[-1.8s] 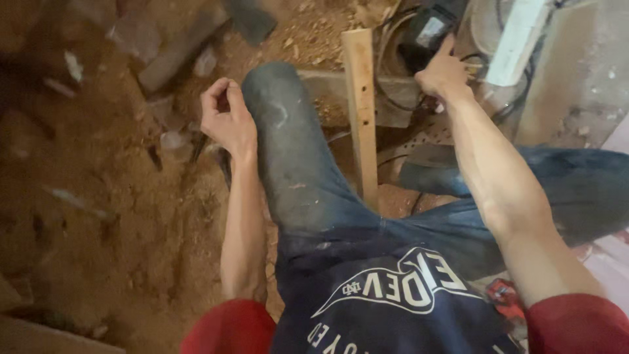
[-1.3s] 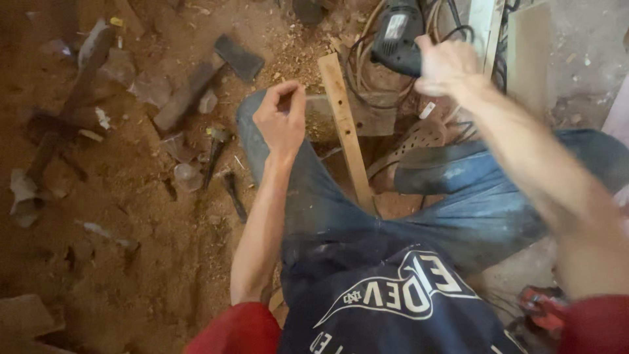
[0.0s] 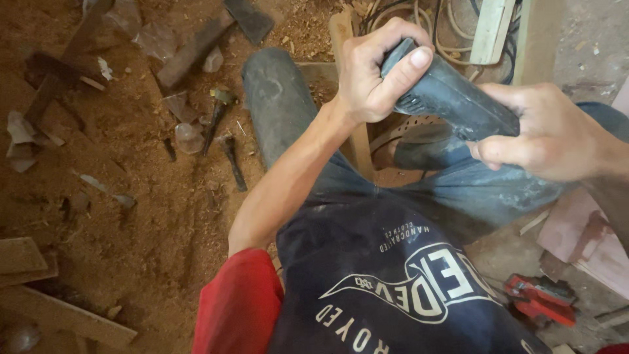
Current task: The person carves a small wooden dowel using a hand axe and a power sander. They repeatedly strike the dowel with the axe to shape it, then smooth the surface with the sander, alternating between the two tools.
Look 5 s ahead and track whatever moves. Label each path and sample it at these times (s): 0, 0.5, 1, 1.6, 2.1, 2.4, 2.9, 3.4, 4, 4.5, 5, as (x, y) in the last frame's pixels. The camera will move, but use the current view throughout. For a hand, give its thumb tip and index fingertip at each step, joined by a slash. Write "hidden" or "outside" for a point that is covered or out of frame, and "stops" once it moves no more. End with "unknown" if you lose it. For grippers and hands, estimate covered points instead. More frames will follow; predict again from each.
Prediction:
dark electric drill: (442, 93) (442, 94) (454, 85) (435, 97) (427, 97) (426, 94) (420, 89) (433, 87) (466, 84) (459, 71) (447, 88)
left hand: (425, 53)/(426, 48) (424, 50)/(426, 44) (453, 62)/(438, 30) (437, 66)/(413, 27) (422, 79)/(406, 41) (419, 77)/(405, 44) (412, 75)/(399, 44) (425, 55)/(416, 30) (467, 59)/(447, 35) (460, 47)/(442, 24) (433, 63)/(412, 27)
right hand: (478, 150)/(460, 127) (475, 148)/(453, 110) (466, 134)/(468, 61) (484, 150)/(480, 79) (465, 147)/(457, 72) (462, 143)/(452, 67) (453, 129)/(439, 60) (465, 131)/(457, 63) (515, 141)/(507, 73) (507, 126)/(498, 91) (493, 133)/(485, 57)

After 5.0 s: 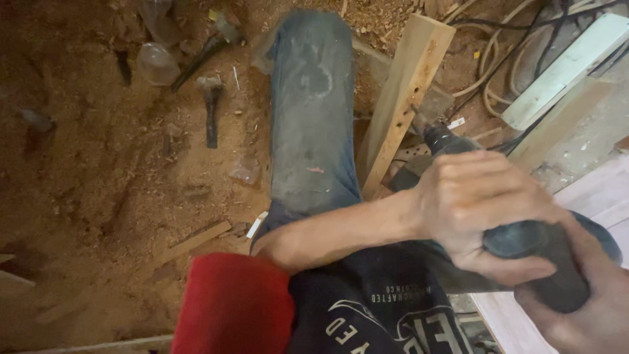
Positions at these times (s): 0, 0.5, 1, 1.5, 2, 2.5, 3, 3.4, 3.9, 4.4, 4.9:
dark electric drill: (511, 226) (490, 215) (470, 185) (440, 129) (450, 131) (531, 152) (494, 24) (464, 67) (469, 55) stops
hand axe with wooden handle: outside outside outside outside outside outside outside outside outside outside (352, 38)
chisel with frayed wooden handle: (206, 51) (206, 51) (206, 51) (206, 51) (206, 51) (206, 51) (206, 51) (206, 51) (214, 6) outside (401, 41)
left hand: (555, 262)/(559, 204) (536, 249)/(543, 197) (512, 221)/(526, 183) (478, 178)/(490, 149) (505, 179)/(518, 164) outside (424, 101)/(446, 50) outside (228, 17)/outside outside (375, 82)/(342, 58)
right hand: (516, 278)/(555, 206) (505, 276)/(541, 192) (492, 251)/(525, 174) (473, 221)/(494, 158) (478, 234)/(515, 170) (531, 277)/(559, 229) (478, 97)/(510, 72) (499, 53)/(520, 28) outside outside (459, 79)/(425, 74)

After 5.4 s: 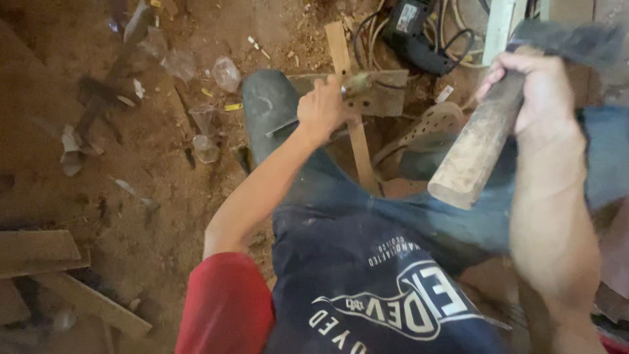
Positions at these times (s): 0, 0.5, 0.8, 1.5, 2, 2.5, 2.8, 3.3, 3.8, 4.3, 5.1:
hand axe with wooden handle: (511, 98) (477, 100) (477, 112) (452, 120) (451, 117) (454, 114) (534, 60) (571, 35) (546, 55) (455, 120) (480, 143)
chisel with frayed wooden handle: (339, 95) (332, 34) (343, 49) (360, 51) (349, 58) (352, 61) (340, 58) (351, 66) (365, 76) (351, 25) (347, 55)
left hand: (359, 117)/(332, 84) (364, 17)/(347, 20) (389, 41)/(375, 38) (398, 44)/(371, 26) (387, 47)/(379, 42) (388, 54)/(377, 47) (382, 48)/(375, 53) (388, 59)/(381, 56) (396, 70)/(388, 56) (377, 3)/(376, 10) (382, 47)/(377, 53)
right hand: (506, 52)/(502, 60) (462, 58)/(456, 60) (452, 75)/(448, 81) (426, 103)/(426, 104) (428, 100)/(426, 97) (425, 101)/(429, 95) (477, 67)/(501, 37) (412, 69)/(455, 13) (439, 79)/(451, 62) (415, 132)/(426, 113) (437, 159)/(444, 140)

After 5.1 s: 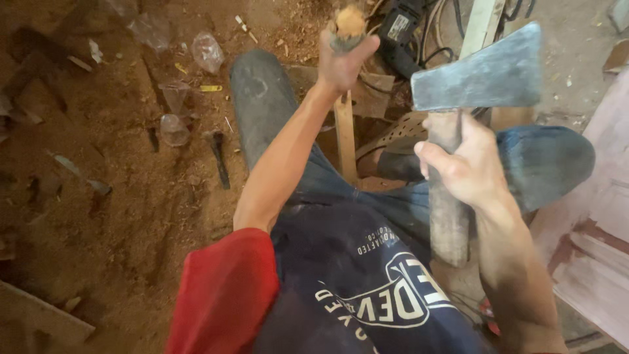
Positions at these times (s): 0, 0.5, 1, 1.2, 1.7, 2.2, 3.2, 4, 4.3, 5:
hand axe with wooden handle: (452, 138) (414, 122) (401, 123) (451, 113) (443, 140) (439, 135) (474, 70) (412, 117) (547, 68) (397, 101)
chisel with frayed wooden handle: (347, 37) (350, 85) (347, 86) (360, 38) (351, 50) (349, 52) (337, 57) (352, 73) (364, 40) (346, 76)
left hand: (372, 38)/(367, 44) (386, 82)/(379, 67) (371, 77)/(371, 59) (387, 47)/(378, 46) (380, 46)/(367, 43) (376, 51)/(366, 58) (362, 57)/(355, 61) (384, 63)/(384, 43) (385, 52)/(379, 42) (378, 72)/(365, 49)
right hand: (423, 145)/(430, 128) (391, 124)/(406, 108) (385, 134)/(392, 110) (423, 130)/(433, 116) (414, 145)/(419, 129) (409, 146)/(416, 130) (419, 52)/(449, 20) (390, 108)/(401, 80) (442, 66)/(459, 86) (375, 101)/(387, 75)

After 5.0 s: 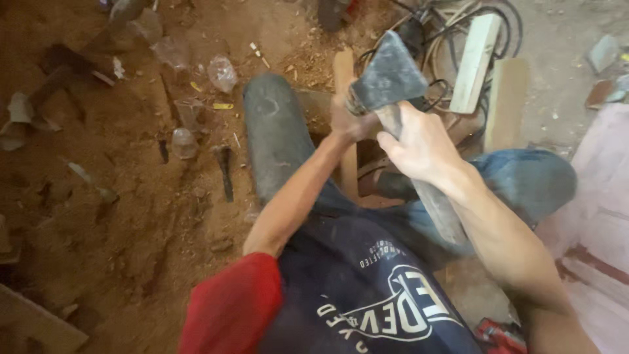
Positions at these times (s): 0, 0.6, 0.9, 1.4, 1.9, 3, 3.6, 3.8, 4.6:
hand axe with wooden handle: (403, 128) (419, 164) (420, 163) (428, 170) (417, 138) (453, 161) (441, 157) (442, 158) (457, 102)
chisel with frayed wooden handle: (355, 102) (347, 68) (339, 60) (356, 69) (360, 100) (361, 74) (359, 75) (362, 75) (369, 72)
left hand: (385, 100)/(373, 79) (375, 41)/(369, 43) (361, 67)/(357, 69) (382, 72)/(376, 72) (386, 100)/(379, 91) (391, 66)/(378, 71) (387, 71)/(377, 67) (386, 74)/(377, 71) (388, 75)/(381, 69)
right hand: (383, 128)/(394, 104) (398, 162)/(405, 161) (397, 161)/(404, 160) (402, 169)/(407, 163) (394, 136)/(413, 122) (424, 165)/(431, 157) (412, 163)/(419, 154) (412, 163)/(420, 155) (417, 83)/(429, 81)

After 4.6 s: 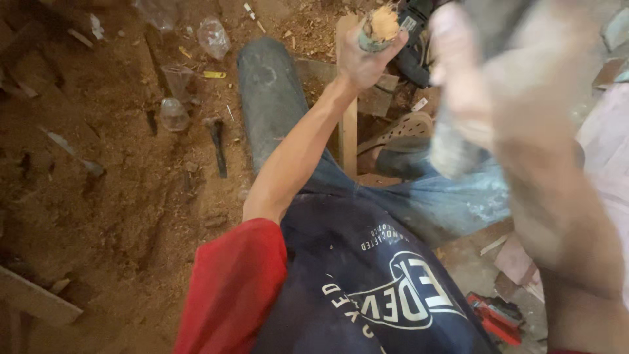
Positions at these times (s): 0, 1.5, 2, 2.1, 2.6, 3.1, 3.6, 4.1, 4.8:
hand axe with wooden handle: (486, 59) (582, 94) (584, 61) (584, 63) (525, 93) (426, 90) (436, 152) (434, 171) (424, 127)
chisel with frayed wooden handle: (378, 32) (374, 34) (376, 34) (381, 37) (371, 23) (361, 32) (362, 28) (364, 31) (365, 79)
left hand: (400, 36)/(393, 29) (402, 29)/(391, 32) (406, 56)/(391, 30) (404, 61)/(391, 24) (399, 37)/(388, 28) (386, 29)/(376, 19) outside (400, 11)/(387, 11) (395, 73)/(384, 56)
right hand: (443, 33)/(454, 35) (526, 61)/outside (558, 13)/(540, 23) (543, 9)/(525, 24) (482, 70)/(494, 40) (403, 97)/(416, 81) (413, 142)/(416, 143) (414, 159)/(416, 160) (398, 122)/(413, 116)

